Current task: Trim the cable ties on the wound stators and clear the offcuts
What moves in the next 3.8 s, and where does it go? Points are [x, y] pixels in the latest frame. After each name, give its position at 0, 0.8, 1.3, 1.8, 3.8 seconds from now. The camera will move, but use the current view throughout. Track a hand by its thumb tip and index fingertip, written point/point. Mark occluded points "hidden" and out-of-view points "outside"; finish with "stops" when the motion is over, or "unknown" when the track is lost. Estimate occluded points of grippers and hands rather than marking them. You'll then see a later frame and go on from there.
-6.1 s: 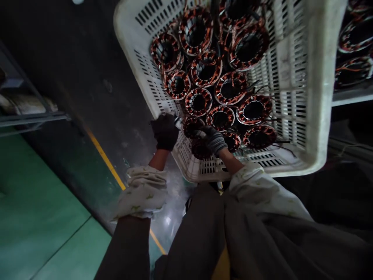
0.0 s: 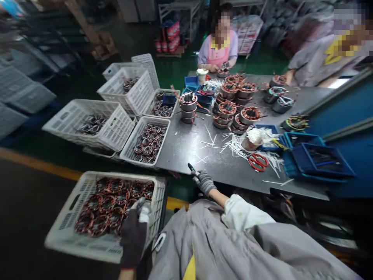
copper-wound stator: [227, 110] [227, 110] [223, 109] [206, 129] hidden
copper-wound stator: [250, 115] [250, 115] [248, 114] [236, 113] hidden
copper-wound stator: [241, 124] [241, 124] [236, 122] [230, 119] hidden
copper-wound stator: [237, 130] [237, 130] [232, 128] [227, 126] hidden
left hand: [142, 208]/[143, 203] [211, 126]/[213, 121] [227, 119]/[223, 117] [212, 137]/[208, 133] unknown
right hand: [195, 178]/[192, 173] [226, 136]/[224, 132] [235, 120]/[240, 119] [229, 124]/[233, 120] unknown

